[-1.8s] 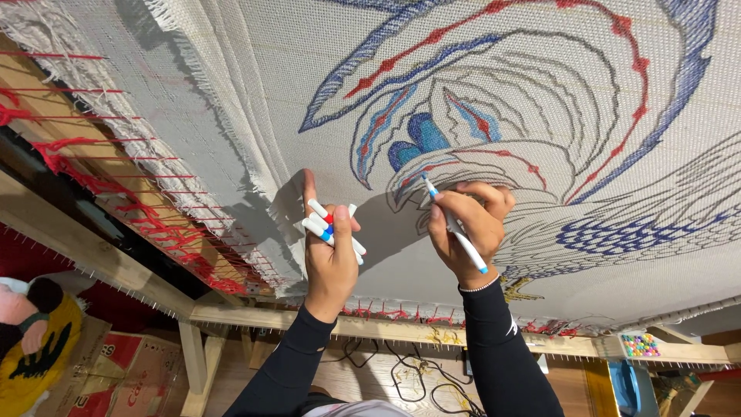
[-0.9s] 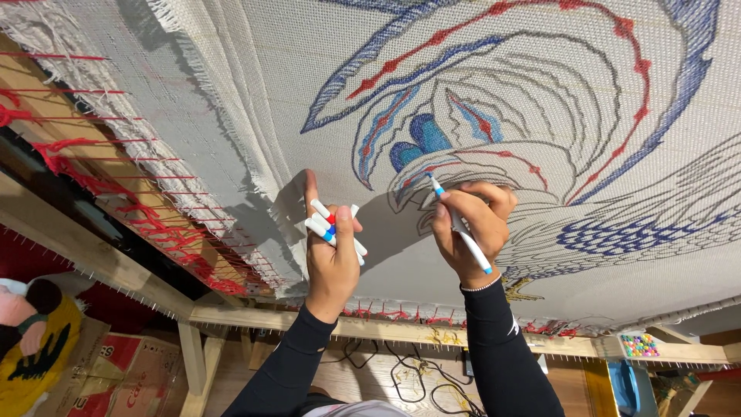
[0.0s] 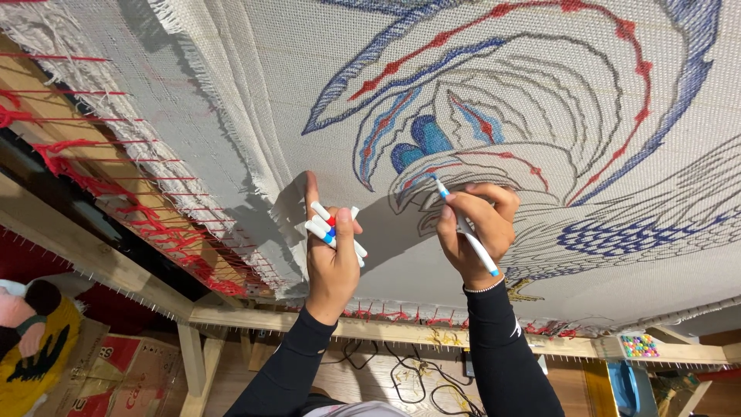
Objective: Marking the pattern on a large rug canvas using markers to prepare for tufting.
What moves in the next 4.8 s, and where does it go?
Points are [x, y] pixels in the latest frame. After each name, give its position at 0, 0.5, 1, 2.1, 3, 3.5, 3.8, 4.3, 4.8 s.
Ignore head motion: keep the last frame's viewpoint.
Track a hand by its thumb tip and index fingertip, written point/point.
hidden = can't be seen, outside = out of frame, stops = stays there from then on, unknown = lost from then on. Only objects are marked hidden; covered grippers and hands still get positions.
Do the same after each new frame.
white marker with light blue bands: [467, 227] [466, 225] [469, 225] [468, 226] [471, 227] [478, 227] stops
right hand: [446, 203]/[451, 198] [447, 201]/[453, 194] [449, 199]/[457, 194] [447, 202]/[455, 196] [451, 200]/[459, 194] [461, 202]/[472, 193] [461, 201]/[471, 195] [465, 200]/[475, 194] [468, 202]/[479, 194]

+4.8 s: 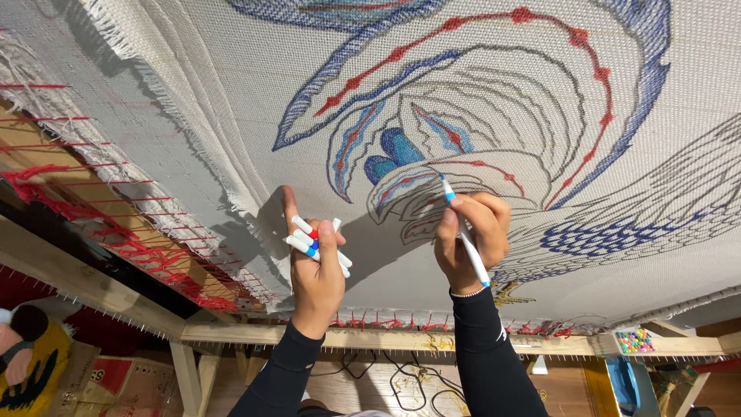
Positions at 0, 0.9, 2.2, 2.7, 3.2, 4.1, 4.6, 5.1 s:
white marker with light blue bands: [465, 231] [463, 231] [453, 230] [452, 231] [451, 232] stops
bunch of white markers: [317, 243] [318, 243] [317, 244] [319, 244] [319, 245] [320, 245] [345, 248] [374, 245]
left hand: [325, 226]/[287, 193] [326, 226]/[284, 193] [326, 227]/[284, 194] [327, 227]/[284, 193] [327, 226]/[286, 193] [327, 228]/[287, 194] [358, 238]/[353, 243] [375, 243]/[370, 241]
right hand: [449, 207]/[459, 199] [444, 206]/[455, 199] [433, 206]/[441, 199] [432, 206]/[440, 199] [432, 205]/[438, 199] [428, 209]/[434, 201] stops

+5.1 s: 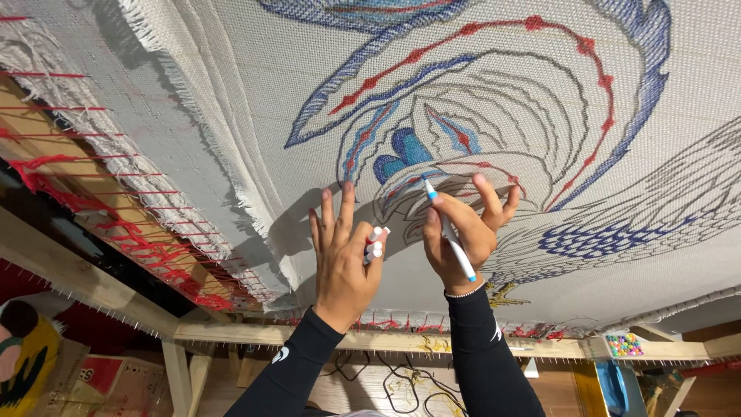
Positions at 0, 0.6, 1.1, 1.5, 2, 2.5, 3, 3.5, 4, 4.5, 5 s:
white marker with light blue bands: [449, 231] [447, 231] [445, 232] [445, 231] [446, 232] [441, 233] [440, 233] [439, 234] [438, 234] [431, 237] [427, 239]
right hand: [433, 206]/[436, 198] [430, 206]/[431, 200] [427, 207]/[430, 200] [426, 209]/[429, 202] [427, 209]/[430, 201] [423, 211]/[424, 203] [421, 212]/[423, 205] [421, 213]/[423, 206] [417, 214]/[422, 205] [411, 218]/[415, 210] [406, 221]/[410, 214]

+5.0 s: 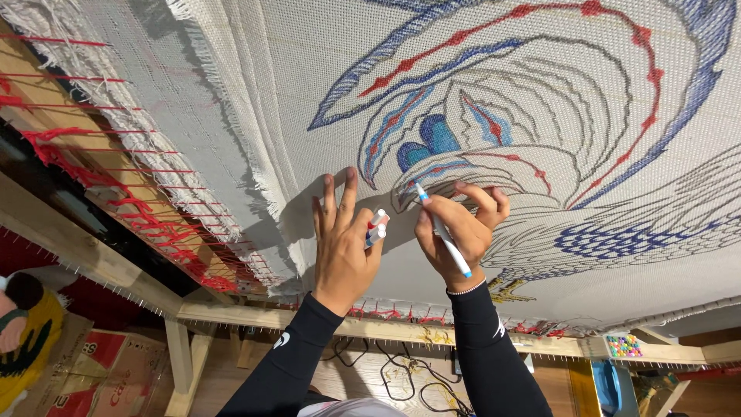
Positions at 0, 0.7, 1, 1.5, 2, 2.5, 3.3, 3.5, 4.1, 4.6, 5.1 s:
white marker with light blue bands: [442, 229] [440, 230] [438, 232] [440, 231] [440, 233] [439, 234] [448, 234] [450, 231] [516, 235] [609, 228] [661, 227]
bunch of white markers: [376, 227] [377, 228] [377, 228] [377, 228] [377, 227] [376, 227] [376, 228] [376, 227] [368, 227] [382, 214] [409, 223]
left hand: [379, 230]/[371, 226] [378, 231]/[371, 225] [379, 230]/[372, 226] [379, 229]/[372, 226] [379, 231]/[371, 226] [379, 229]/[372, 225] [379, 229]/[371, 223] [380, 229]/[372, 223] [383, 218]/[377, 220] [402, 198]/[368, 152] [431, 206]/[420, 221]
right hand: [421, 210]/[426, 203] [419, 210]/[424, 202] [416, 212]/[420, 206] [418, 213]/[423, 207] [418, 213]/[423, 210] [417, 215]/[420, 211] [423, 215]/[430, 210] [427, 210]/[433, 205] [494, 214]/[508, 210] [591, 206]/[604, 200] [642, 204]/[655, 193]

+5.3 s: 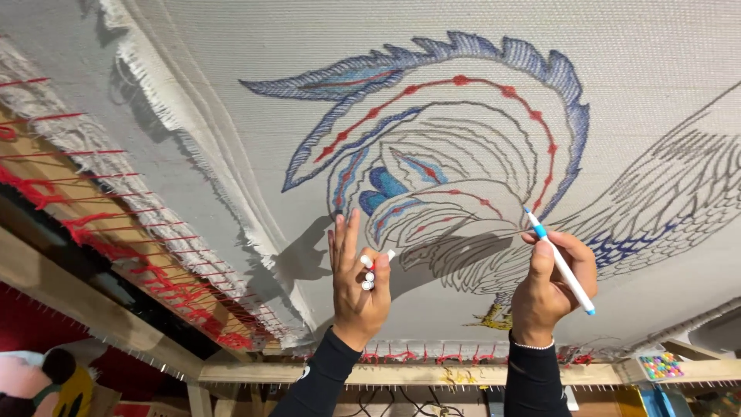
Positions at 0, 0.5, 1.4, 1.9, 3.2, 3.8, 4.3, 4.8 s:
white marker with light blue bands: [560, 262] [505, 259] [483, 272] [456, 251] [451, 246] [448, 248] [456, 247] [462, 248]
bunch of white markers: [372, 270] [365, 254] [357, 257] stops
left hand: [383, 256]/[379, 268] [377, 243]/[373, 250] [371, 243]/[365, 254] stops
right hand: [544, 244]/[555, 235] [488, 240]/[500, 231] [469, 253]/[480, 244] [440, 231]/[451, 221] [435, 227]/[446, 217] [430, 229]/[443, 219] [440, 228]/[451, 218] [447, 228]/[460, 221]

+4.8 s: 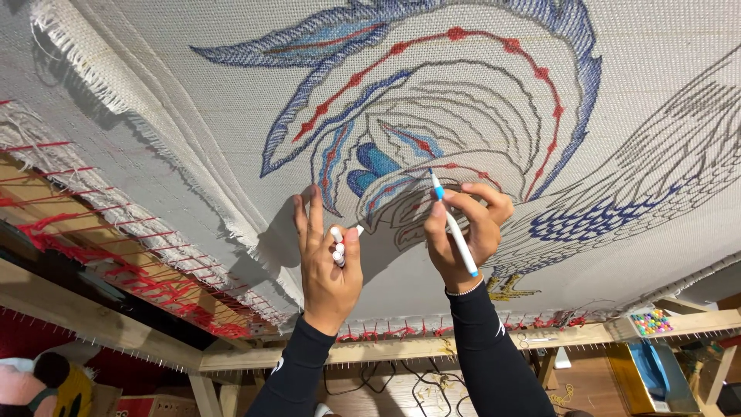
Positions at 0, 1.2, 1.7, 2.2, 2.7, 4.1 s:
white marker with light blue bands: [454, 225] [454, 225] [458, 225] [460, 226] [463, 226] [470, 227]
right hand: [437, 204]/[449, 196] [436, 205]/[449, 197] [439, 206]/[452, 197] [442, 206]/[454, 196] [447, 206]/[458, 197] [454, 206]/[466, 197]

